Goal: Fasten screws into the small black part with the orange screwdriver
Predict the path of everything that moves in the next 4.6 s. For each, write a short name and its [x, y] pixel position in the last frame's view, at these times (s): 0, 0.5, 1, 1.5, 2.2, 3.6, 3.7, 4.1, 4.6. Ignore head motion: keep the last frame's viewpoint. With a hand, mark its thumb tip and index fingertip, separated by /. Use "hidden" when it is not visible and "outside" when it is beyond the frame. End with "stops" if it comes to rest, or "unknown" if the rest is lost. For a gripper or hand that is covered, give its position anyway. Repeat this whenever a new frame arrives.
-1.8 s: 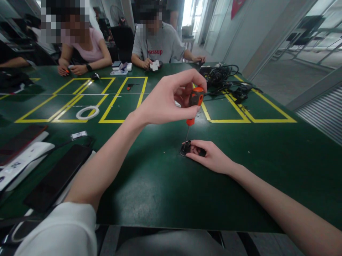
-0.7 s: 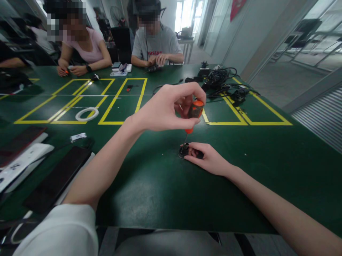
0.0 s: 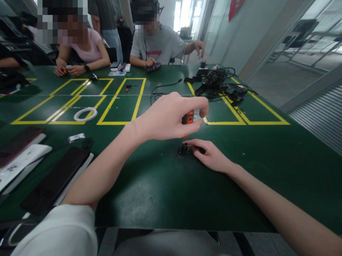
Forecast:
orange and black screwdriver: [188, 124] [186, 121] [190, 128] hidden hidden hidden [187, 138] [188, 134] hidden
left hand: [197, 123]/[199, 121] [194, 120]/[207, 124] [195, 125]/[213, 122] [198, 127]/[227, 119] [195, 131]/[220, 123] [202, 131]/[204, 127] [199, 130]/[207, 128] [197, 126]/[210, 123] [198, 125]/[213, 123]
right hand: [194, 150]/[181, 146] [195, 151]/[184, 146] [186, 153]/[183, 150] [186, 155]/[184, 153] [183, 156]/[179, 152] [183, 155]/[180, 151] stops

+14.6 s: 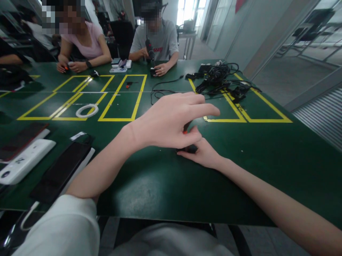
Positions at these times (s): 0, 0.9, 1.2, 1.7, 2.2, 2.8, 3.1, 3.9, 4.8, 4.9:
orange and black screwdriver: [186, 128] [190, 127] [189, 127] [187, 130] [189, 131] [189, 129] [187, 130] [190, 132] stops
left hand: [193, 123]/[214, 118] [195, 122]/[216, 121] [195, 124]/[217, 121] [193, 126]/[215, 122] [195, 124]/[218, 121] [195, 124]/[219, 120] [194, 124]/[218, 120] [195, 125]/[219, 120] stops

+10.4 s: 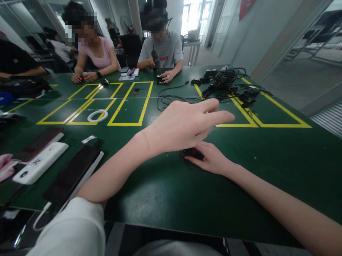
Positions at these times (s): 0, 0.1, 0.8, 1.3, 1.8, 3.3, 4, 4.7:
left hand: [202, 126]/[223, 121] [204, 128]/[224, 123] [202, 127]/[223, 123] [201, 125]/[229, 119] [213, 128]/[220, 136] [203, 116]/[202, 115] [209, 122]/[203, 119] [213, 122]/[206, 120]

